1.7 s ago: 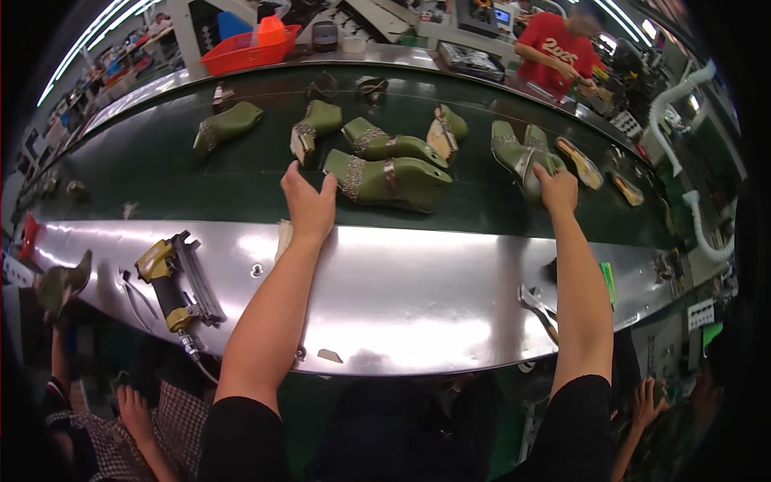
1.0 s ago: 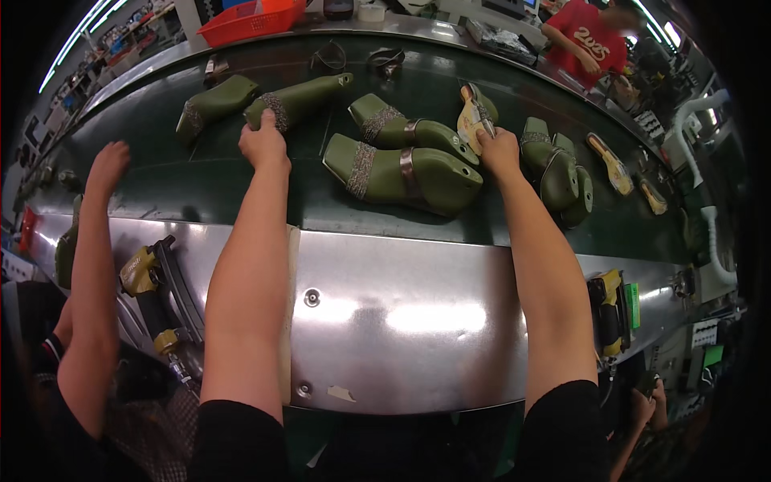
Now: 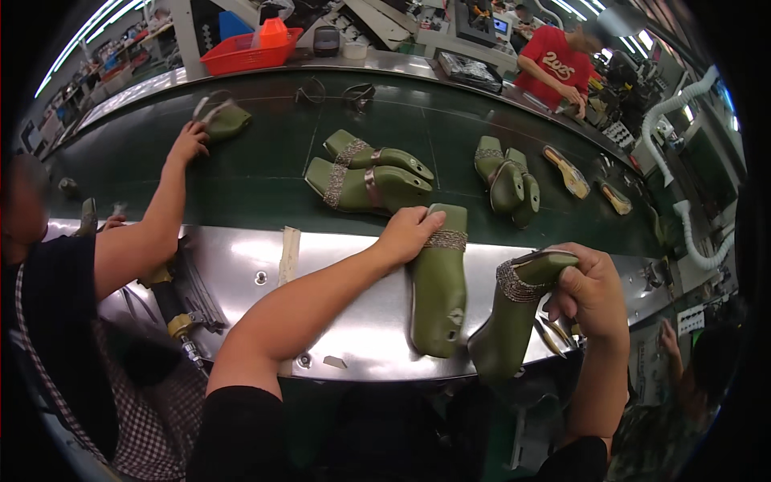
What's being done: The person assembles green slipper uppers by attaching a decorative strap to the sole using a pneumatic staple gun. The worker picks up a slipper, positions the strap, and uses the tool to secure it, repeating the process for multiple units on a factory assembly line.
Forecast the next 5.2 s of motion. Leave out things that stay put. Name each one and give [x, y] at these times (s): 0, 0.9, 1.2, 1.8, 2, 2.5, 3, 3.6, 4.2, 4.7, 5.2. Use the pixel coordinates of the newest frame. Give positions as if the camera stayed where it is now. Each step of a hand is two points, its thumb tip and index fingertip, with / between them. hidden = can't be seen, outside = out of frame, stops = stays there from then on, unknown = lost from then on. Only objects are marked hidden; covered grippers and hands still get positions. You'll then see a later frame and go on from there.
green shoe last with glitter band: [516, 307] [487, 304] [484, 295] [488, 300] [486, 299] [487, 297] [475, 292] [470, 284] [478, 291] stops
metallic bronze strap loop: [310, 93] [310, 93] [310, 93] [314, 94] [329, 70] [331, 88] [309, 99] [308, 113] [342, 201] [368, 340] [302, 337]
metallic bronze strap loop: [359, 95] [359, 95] [359, 95] [359, 95] [359, 95] [336, 120] [347, 130] [320, 126] [343, 265] [389, 338] [447, 352]
left hand: [441, 209]/[434, 223] [314, 111]/[306, 91] [293, 106]/[286, 82] [301, 106]/[295, 100] [312, 81]/[311, 81] [327, 118]/[326, 111] [294, 113]/[292, 112] [327, 140]/[326, 129] [358, 244]/[363, 234] [369, 348]/[387, 343] [312, 340]/[304, 312]
right hand: [552, 270]/[537, 261] [517, 271]/[522, 256] [511, 270]/[511, 260] [515, 276]/[507, 274] [514, 274]/[505, 272] [514, 273]/[504, 272] [506, 267]/[496, 267] [496, 262]/[489, 260] [524, 261]/[524, 250] [406, 362]/[391, 338] [509, 361]/[509, 345]

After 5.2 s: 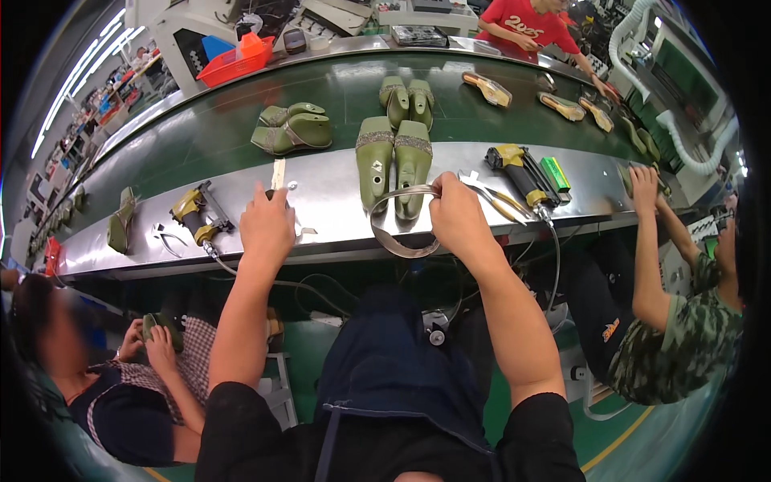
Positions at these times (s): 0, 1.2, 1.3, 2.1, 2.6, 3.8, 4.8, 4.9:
green shoe last with glitter band: [412, 163] [412, 163] [412, 163] [416, 163] [482, 268] [429, 364] stops
metallic bronze strap loop: [405, 222] [420, 185] [419, 185] [406, 177] [489, 273] [443, 326] stops
left hand: [292, 210]/[287, 191] [416, 157]/[420, 151] [417, 154]/[420, 149] [416, 149]/[422, 149] [458, 293]/[484, 222] [438, 335]/[433, 330] [443, 326]/[448, 316] [443, 326]/[449, 315]
right hand: [439, 199]/[439, 189] [441, 179]/[440, 175] [437, 178]/[441, 173] [394, 206]/[431, 167] [514, 292]/[493, 266] [452, 329]/[448, 334] [460, 330]/[459, 317] [460, 331]/[458, 318]

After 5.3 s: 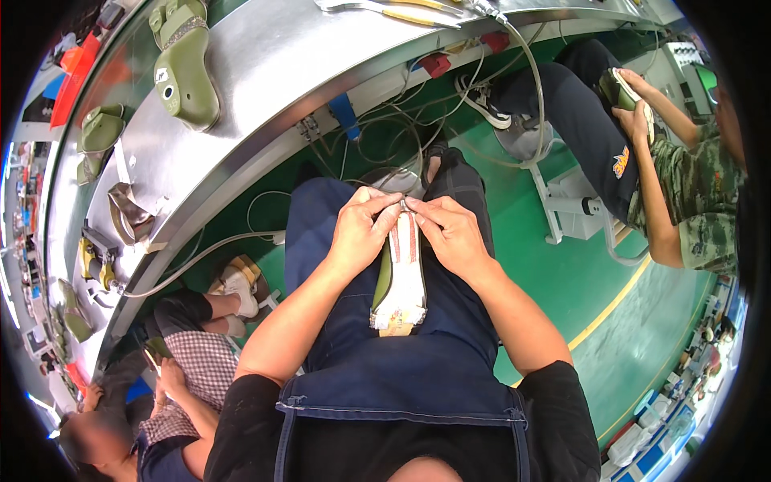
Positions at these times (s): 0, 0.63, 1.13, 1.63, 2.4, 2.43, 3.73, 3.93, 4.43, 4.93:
metallic bronze strap loop: [404, 205] [404, 206] [405, 213] [404, 224] [415, 222] stops
yellow-handled lasting pliers: [388, 8] [388, 8] [388, 8] [388, 8] [388, 8] [388, 8] [453, 265] [453, 265] [451, 264] [447, 270]
left hand: [397, 211]/[398, 195] [398, 212]/[396, 198] [408, 250]/[389, 223] [419, 284]/[413, 260] [418, 282]/[402, 265] stops
right hand: [420, 218]/[411, 200] [410, 210]/[410, 206] [410, 230]/[412, 212] [400, 267]/[396, 264] [381, 59]/[389, 16] [371, 38]/outside [478, 290]/[475, 270] [479, 289]/[475, 271] [477, 289]/[474, 277] [472, 294]/[469, 285]

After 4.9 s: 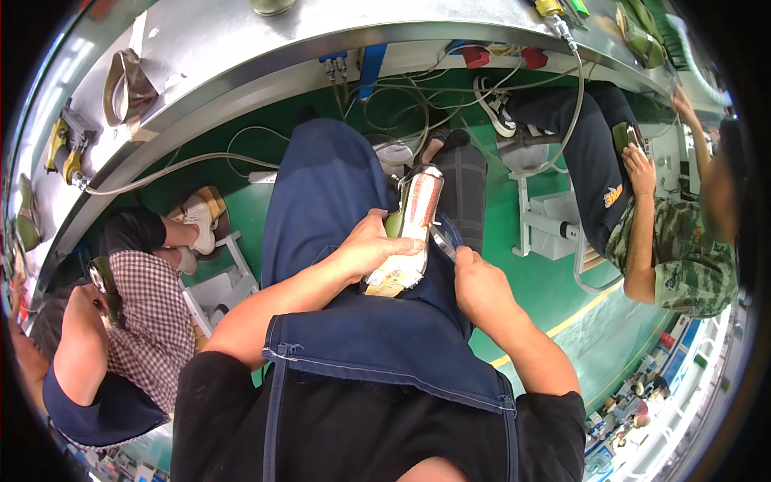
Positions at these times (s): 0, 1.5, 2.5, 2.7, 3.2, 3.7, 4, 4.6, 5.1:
yellow-handled lasting pliers: [446, 242] [443, 207] [435, 226] [434, 223] [437, 226] [434, 233] [433, 239] [436, 239] outside
left hand: [419, 244]/[399, 225] [427, 220]/[401, 226] [418, 243]/[393, 193] [418, 244]/[393, 195] [415, 165]/[434, 159] [418, 174]/[434, 170] [416, 196]/[414, 165] [421, 215]/[418, 231] [416, 221]/[397, 219]
right hand: [464, 272]/[464, 263] [448, 235]/[444, 186] [465, 243]/[457, 233] [468, 244]/[460, 233] [467, 240]/[462, 233] [467, 245]/[463, 237] [464, 251]/[463, 247] [466, 260]/[465, 246] outside

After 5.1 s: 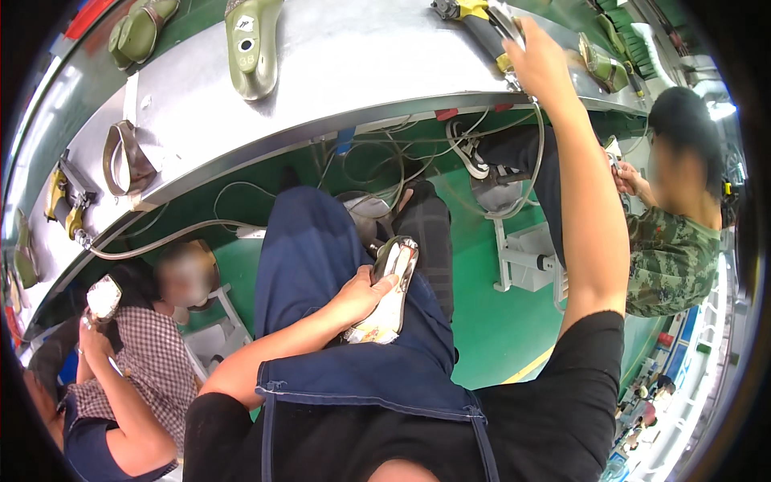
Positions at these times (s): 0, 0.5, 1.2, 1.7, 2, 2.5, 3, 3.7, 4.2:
green shoe last with glitter band: [385, 292] [386, 294] [385, 292] [385, 294] [386, 293] [385, 293] [382, 292] [377, 293] [395, 269]
metallic bronze strap loop: [399, 258] [398, 258] [397, 256] [395, 255] [396, 256] [396, 258] [394, 255] [389, 243] [397, 304]
yellow-handled lasting pliers: [506, 24] hidden hidden hidden hidden hidden [384, 43] stops
yellow and black pneumatic staple gun: [479, 27] [505, 93] [446, 294] [434, 281] [433, 276] [449, 31] [480, 59] stops
left hand: [394, 277]/[376, 274] [392, 279]/[370, 272] [397, 277]/[377, 275] [404, 292]/[379, 274] [406, 301]/[380, 274] [405, 301]/[384, 272] [405, 287]/[401, 281] [398, 278]/[397, 275] [407, 304]/[387, 214]
right hand: [507, 38]/[516, 22] [502, 123]/[501, 100] [465, 326]/[460, 307] [456, 317]/[452, 297] [462, 306]/[459, 285] [456, 53]/[470, 29] [379, 58]/[390, 44] [398, 253]/[391, 243] [410, 313]/[417, 278]

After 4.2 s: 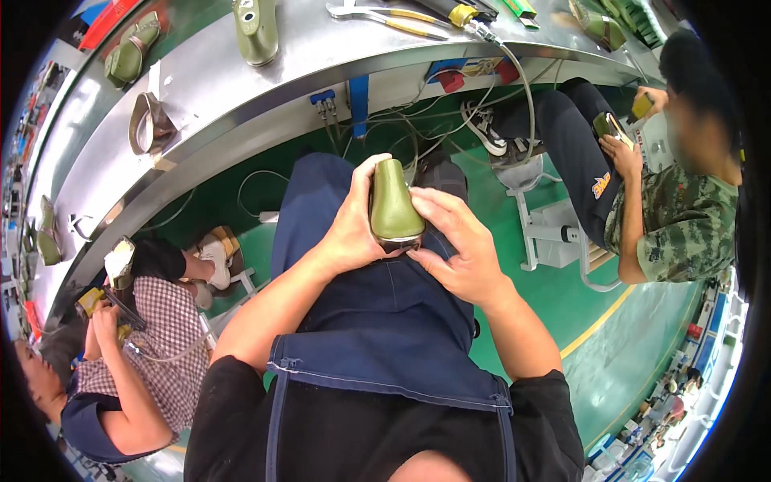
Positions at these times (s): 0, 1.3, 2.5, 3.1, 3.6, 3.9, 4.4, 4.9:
green shoe last with glitter band: [395, 205] [392, 235] [384, 250] [377, 243] [356, 221] [358, 142] [304, 7] outside
green shoe last with glitter band and white sticker: [255, 29] [255, 29] [255, 29] [255, 29] [255, 29] [255, 29] [232, 10] [215, 33]
metallic bronze strap loop: [399, 242] [392, 260] [391, 284] [382, 276] [350, 177] [328, 105] [296, 1] outside
left hand: [413, 250]/[386, 155] [397, 278]/[395, 201] [380, 293]/[372, 277] [385, 293]/[354, 225] [366, 210]/[343, 166] [344, 143]/[352, 96] [265, 34]/[217, 20] [253, 68]/[209, 54]
right hand: [414, 252]/[411, 201] [408, 266]/[423, 251] [374, 291]/[385, 207] [369, 282]/[376, 198] [379, 316]/[390, 171] [386, 228]/[393, 139] [315, 53]/[328, 10] [277, 36]/outside

